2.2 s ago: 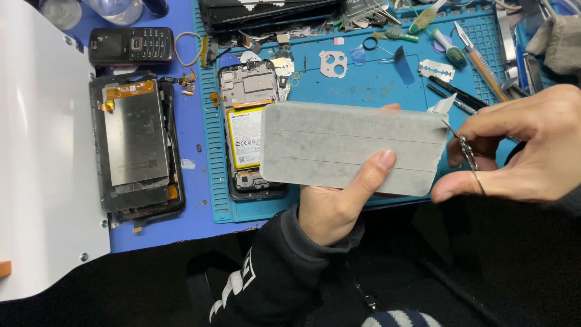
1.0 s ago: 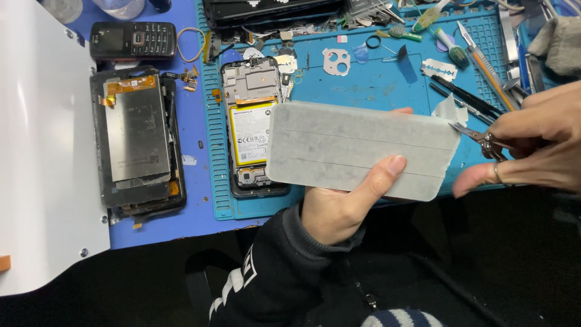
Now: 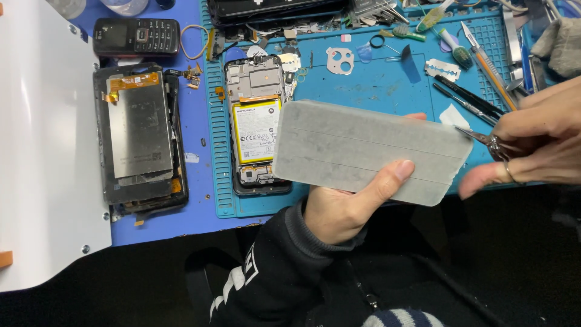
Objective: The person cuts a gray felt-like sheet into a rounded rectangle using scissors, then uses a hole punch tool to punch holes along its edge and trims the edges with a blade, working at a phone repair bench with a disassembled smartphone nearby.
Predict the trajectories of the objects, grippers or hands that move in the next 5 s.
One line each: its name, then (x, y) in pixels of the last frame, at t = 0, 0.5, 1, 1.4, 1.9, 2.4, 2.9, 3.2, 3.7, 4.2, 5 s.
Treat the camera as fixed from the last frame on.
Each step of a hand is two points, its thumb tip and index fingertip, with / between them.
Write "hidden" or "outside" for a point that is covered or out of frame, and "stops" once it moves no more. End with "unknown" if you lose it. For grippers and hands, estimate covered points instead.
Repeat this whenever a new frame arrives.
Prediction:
small metal scissors: (491, 143) (493, 148) (525, 106) (529, 89) (531, 77) (542, 95) (538, 94) (574, 61) (521, 115) (459, 118) (424, 184)
white tape scraps: (453, 116) (460, 122) (454, 127) (467, 129) (458, 112) (473, 123) (470, 117) (502, 74) (458, 116) (394, 137) (392, 137)
left hand: (404, 169)/(410, 136) (406, 171)/(414, 137) (403, 168)/(409, 134) (412, 173)/(422, 143) (409, 171)/(416, 137) (410, 173)/(418, 141) (412, 173)/(421, 139) (414, 175)/(413, 133) (381, 178)/(411, 168) (371, 189)/(372, 148) (346, 164)/(354, 153)
right hand: (478, 191)/(513, 161) (481, 199)/(500, 157) (502, 139)/(477, 119) (482, 127)/(478, 124) (474, 107)/(470, 114) (507, 141)/(472, 114) (478, 138)/(476, 119) (493, 116)/(494, 109) (469, 136)/(465, 120) (411, 143)/(404, 138) (414, 223)/(406, 196)

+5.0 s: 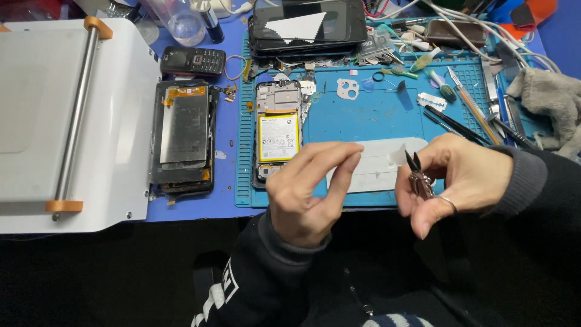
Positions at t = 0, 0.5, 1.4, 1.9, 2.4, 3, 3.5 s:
small metal scissors: (419, 180) (430, 206) (510, 73) (519, 67) stops
white tape scraps: (398, 156) hidden hidden (405, 234) hidden hidden hidden
left hand: (359, 164)/(365, 152) (400, 203)/(402, 189) (379, 246)/(372, 241) (393, 239)/(401, 225) (386, 234)/(411, 215) (349, 255)/(367, 243) (344, 257)/(349, 242)
right hand: (418, 229)/(411, 208) (440, 260)/(434, 240) (528, 89)/(537, 63) (402, 246)/(392, 221) (408, 223)/(400, 218) (375, 261)/(355, 243) (379, 273)/(348, 259)

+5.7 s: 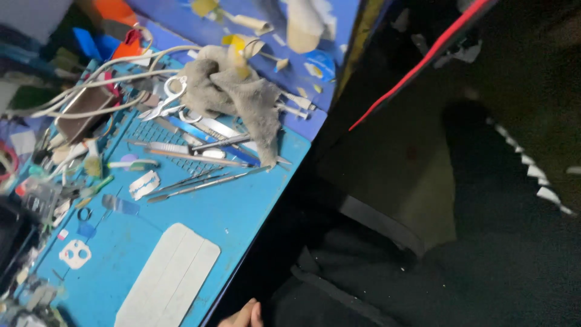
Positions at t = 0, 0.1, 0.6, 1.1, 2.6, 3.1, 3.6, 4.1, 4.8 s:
gray tape-covered phone panel: (169, 282) (169, 282) (169, 282) (169, 282) (145, 299) (153, 302) outside (222, 265) (149, 277)
flat metal pry tool with holes: (74, 254) (74, 254) (74, 254) (68, 257) (201, 221) (199, 213) (219, 219) hidden hidden
right hand: (532, 239)/(520, 225) (506, 211)/(493, 199) (373, 196)/(362, 193) (102, 247)/(86, 224) (214, 207)/(212, 197) (211, 197)/(209, 188) (232, 196)/(225, 192) (267, 224)/(268, 218) (217, 249)/(201, 234)

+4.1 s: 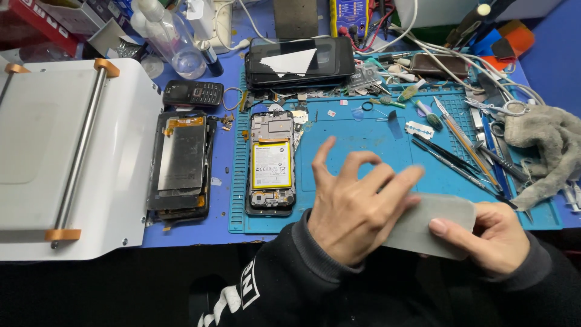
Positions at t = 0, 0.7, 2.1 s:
gray tape-covered phone panel: (420, 224) (397, 182) (397, 178)
left hand: (415, 202)/(414, 189) (360, 165)/(371, 146) (367, 260)/(375, 233)
right hand: (439, 233)/(436, 229) (450, 213)/(423, 191) (502, 214)/(485, 202)

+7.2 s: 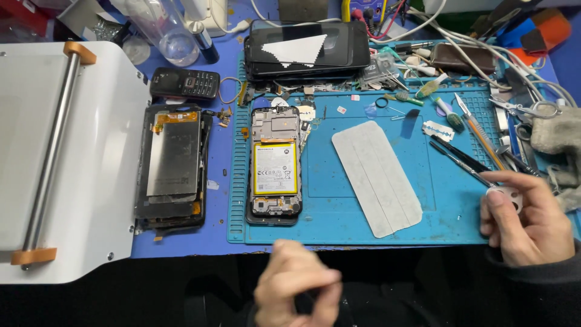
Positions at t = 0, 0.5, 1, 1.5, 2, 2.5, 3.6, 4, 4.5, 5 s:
gray tape-covered phone panel: (377, 179) (377, 179) (376, 199) (372, 205) (370, 196) stops
flat metal pry tool with holes: (505, 197) (456, 209) (469, 217) (494, 212) (474, 226) (428, 224) (389, 210) (397, 197) (383, 207) (379, 174)
left hand: (366, 320)/(377, 310) (395, 239)/(397, 217) (404, 253)/(420, 220) (376, 261)/(391, 228) (382, 260)/(383, 241) (397, 260)/(389, 222) (382, 244)/(386, 231) (386, 244)/(384, 245) (379, 257)/(386, 246) (379, 265)/(390, 253)
right hand: (491, 195)/(485, 181) (457, 223)/(446, 196) (479, 225)/(468, 205) (504, 219)/(509, 214) (496, 242)/(490, 230) (446, 243)/(431, 223) (423, 225)/(395, 205) (428, 229)/(397, 200) (414, 213)/(391, 196) (407, 187)/(382, 178)

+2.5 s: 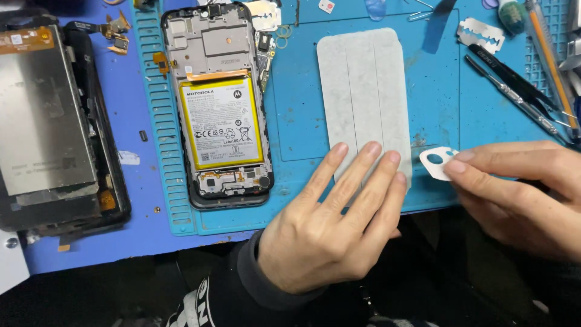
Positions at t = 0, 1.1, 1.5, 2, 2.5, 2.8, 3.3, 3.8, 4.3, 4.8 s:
flat metal pry tool with holes: (439, 162) (391, 149) (405, 126) (389, 155) (391, 93) (386, 115) (379, 195) (390, 85) (375, 173) (384, 68)
left hand: (399, 233)/(395, 177) (378, 204)/(386, 184) (384, 207)/(381, 207) (371, 219)/(381, 203) (369, 229)/(387, 213) (371, 229)/(376, 216) (368, 226)/(372, 218) (373, 233)/(373, 222) (370, 224)/(369, 220) (364, 223)/(371, 221)
right hand: (456, 185)/(449, 166) (439, 172)/(404, 144) (443, 176)/(407, 133) (437, 165)/(407, 139) (434, 118)/(395, 103) (436, 167)/(395, 144) (422, 205)/(391, 181) (428, 132)/(391, 118) (435, 186)/(390, 162) (420, 108)/(390, 100)

